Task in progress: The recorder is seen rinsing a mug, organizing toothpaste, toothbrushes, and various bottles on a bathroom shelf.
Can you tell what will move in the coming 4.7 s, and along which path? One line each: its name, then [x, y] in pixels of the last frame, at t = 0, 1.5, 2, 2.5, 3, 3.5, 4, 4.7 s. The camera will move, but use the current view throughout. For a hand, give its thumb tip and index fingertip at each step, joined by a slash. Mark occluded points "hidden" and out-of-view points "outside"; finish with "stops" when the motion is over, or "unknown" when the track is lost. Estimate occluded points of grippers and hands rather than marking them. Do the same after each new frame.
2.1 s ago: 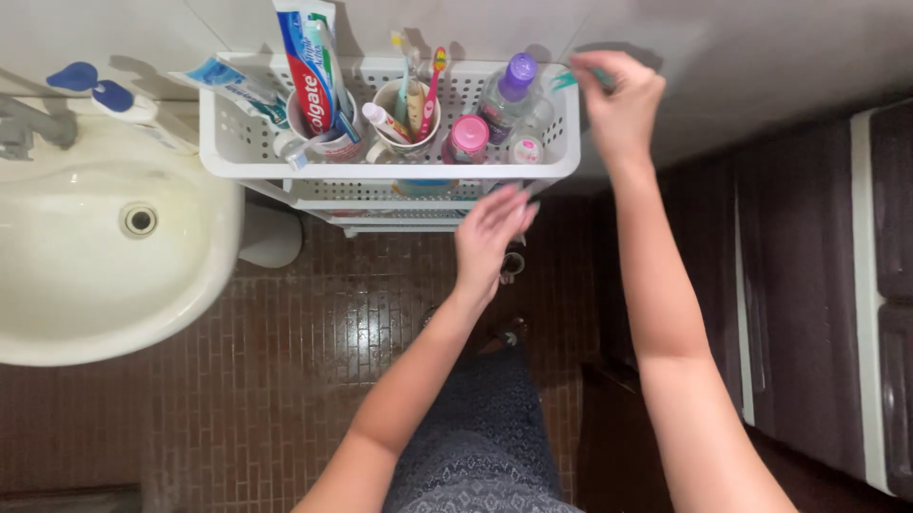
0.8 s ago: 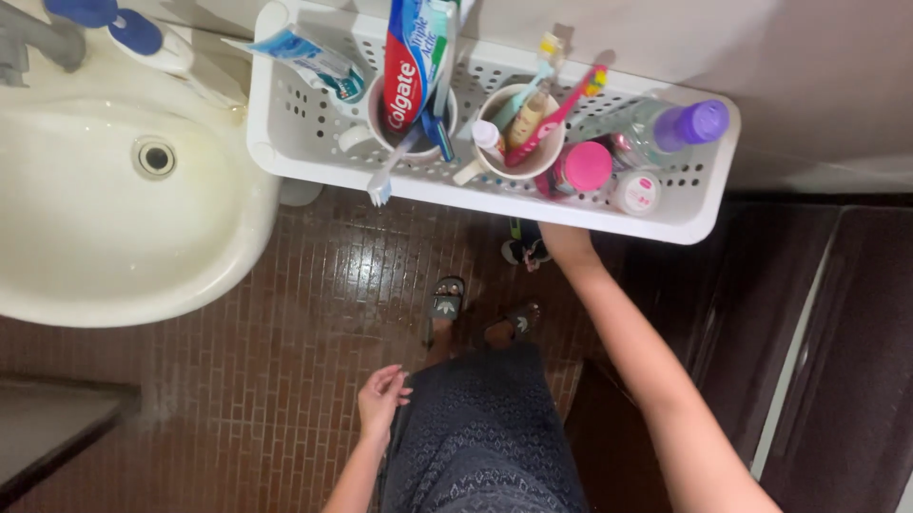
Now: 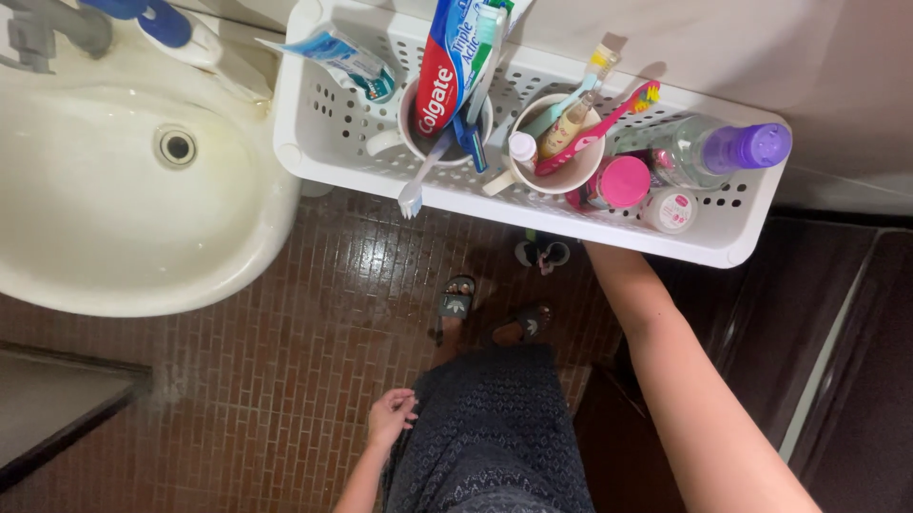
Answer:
teal floss pick: hidden [697, 159] [747, 145] stops
blue floss pick pouch: hidden hidden hidden [514, 193] [499, 185] [505, 171] [508, 187] [515, 190]
clear bottle with purple cap: [713, 150] [713, 150] [713, 150] [713, 150] [713, 150] [713, 150] [685, 86] [722, 80]
left hand: [413, 397]/[413, 391] [428, 362]/[428, 353] [481, 209]/[482, 185] [500, 213]/[506, 202] [499, 222]/[507, 211] [544, 249]/[550, 225] [681, 66]/[720, 23] [716, 84]/outside
right hand: [577, 202]/[579, 199] [693, 169]/[703, 149] [612, 284]/[610, 288] [535, 207]/[527, 188] [513, 166]/[513, 159] [512, 178]/[508, 162] [519, 172]/[510, 152] [531, 176]/[536, 153]

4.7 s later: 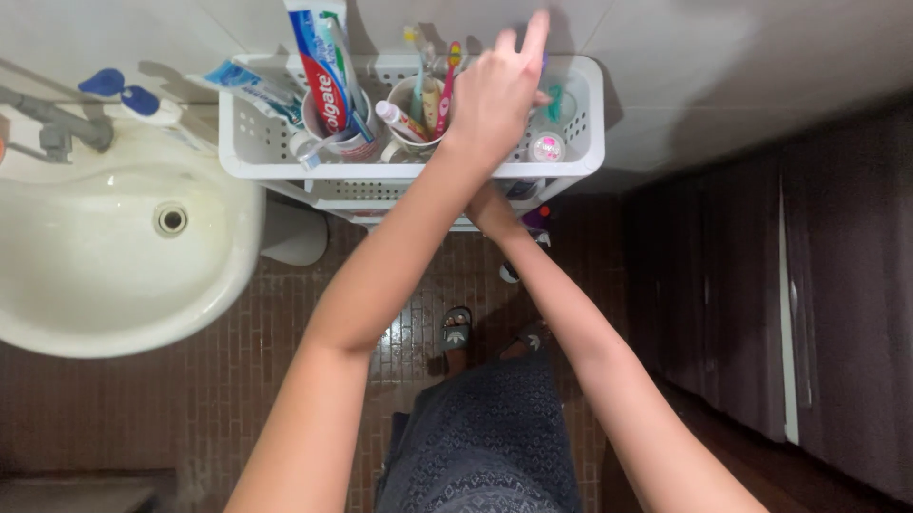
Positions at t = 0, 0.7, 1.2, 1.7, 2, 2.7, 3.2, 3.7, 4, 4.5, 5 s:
bunch of teal floss picks: hidden hidden [523, 239] [601, 181] [567, 118] [552, 118] stops
blue floss pick pouch: [448, 208] [449, 205] [450, 214] [450, 214] [450, 214] [450, 214] [470, 196] [466, 194] [464, 193] [465, 195] [451, 197]
clear bottle with purple cap: [534, 86] [512, 110] stops
left hand: [533, 89]/[533, 29] [435, 228]/[432, 216] [493, 248]/[496, 241] [548, 249]/[543, 238] [506, 280]/[500, 270] [441, 258]/[430, 253] [450, 174]/[450, 167] [467, 172]/[460, 152] [443, 177]/[441, 164] [433, 178]/[432, 167] [426, 187]/[430, 179]
right hand: [456, 194]/[456, 175] [474, 203]/[475, 196] [524, 243]/[521, 227] [594, 192]/[597, 173] [596, 113]/[594, 114] [570, 146]/[581, 138] [488, 174]/[486, 164] [489, 173]/[488, 163] [499, 175]/[496, 155] [490, 168]/[494, 159] [470, 181]/[474, 169]

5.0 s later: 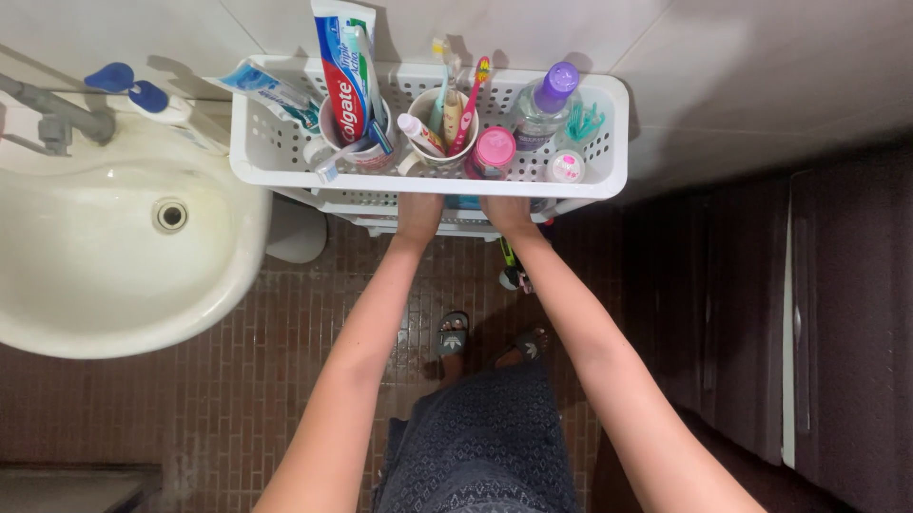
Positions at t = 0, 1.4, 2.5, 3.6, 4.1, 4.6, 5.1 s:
blue floss pick pouch: [462, 202] [445, 222] [488, 339] hidden hidden hidden hidden
teal and blue box: hidden hidden outside [487, 289] [506, 265] stops
slim gray tube with white cap: hidden hidden outside [577, 398] [569, 406] stops
left hand: [436, 189]/[440, 182] [425, 196]/[427, 176] outside [444, 251]/[453, 234] [445, 231]/[447, 220] [404, 210]/[403, 194] [404, 189]/[402, 167]
right hand: [480, 185]/[486, 172] [618, 470]/[627, 455] outside [582, 413]/[582, 401] [570, 421]/[579, 410] stops

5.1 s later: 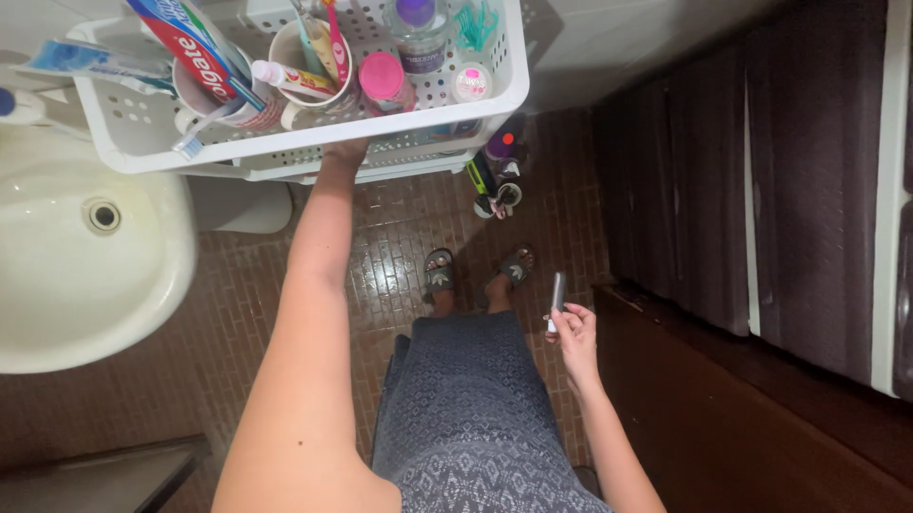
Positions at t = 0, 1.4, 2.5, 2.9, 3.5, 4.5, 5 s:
slim gray tube with white cap: [556, 302] [552, 307] [438, 192] hidden hidden hidden hidden
left hand: [371, 119]/[365, 97] [396, 117]/[390, 101] [435, 192]/[435, 193] [392, 113]/[377, 101] [413, 134]/[413, 117] [468, 263]/[459, 238] [470, 300]/[463, 281]
right hand: [555, 312]/[566, 305] [552, 317]/[562, 312] [455, 243]/[480, 220] [494, 297]/[511, 277] [662, 361]/[681, 347] outside unknown

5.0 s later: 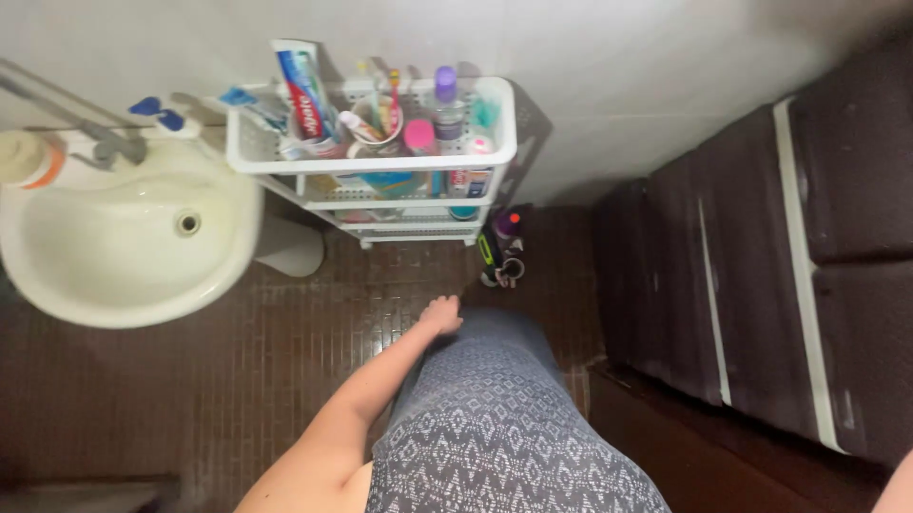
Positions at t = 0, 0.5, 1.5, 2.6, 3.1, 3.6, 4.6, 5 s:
green and white toothpaste tube: hidden hidden [475, 239] hidden hidden hidden [422, 138] [422, 138]
light blue toothbrush case in clear packaging: hidden hidden hidden hidden hidden hidden [458, 261] [439, 239]
left hand: [461, 317]/[453, 301] [459, 311]/[457, 303] [490, 252]/[495, 247] [409, 168]/[413, 149] [404, 184]/[398, 158] [438, 238]/[440, 211] [430, 283]/[431, 277] [410, 264]/[410, 253]

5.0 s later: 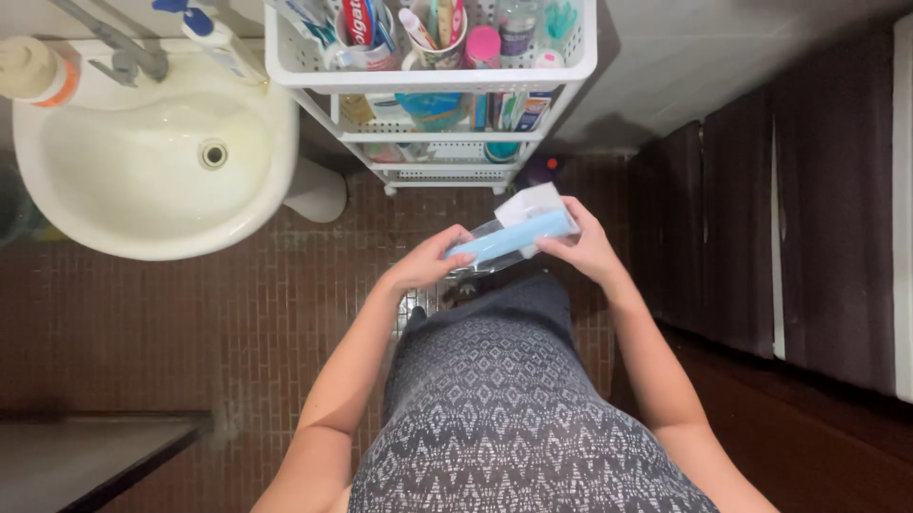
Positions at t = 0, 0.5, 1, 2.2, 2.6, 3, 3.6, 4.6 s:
light blue toothbrush case in clear packaging: [509, 238] [510, 234] [458, 221] [510, 121] [512, 105] [521, 126] [520, 145] hidden
left hand: [473, 260]/[472, 246] [495, 266]/[510, 206] [449, 232]/[453, 214] [501, 144]/[489, 132] [526, 120]/[509, 99] [524, 123]/[512, 99] [511, 148]/[509, 140] [477, 164]/[467, 141]
right hand: [539, 238]/[540, 211] [504, 251]/[518, 224] [545, 199]/[556, 176] [513, 86]/[512, 61] [534, 78]/[524, 77] [592, 166]/[588, 158] [643, 291]/[641, 282] outside

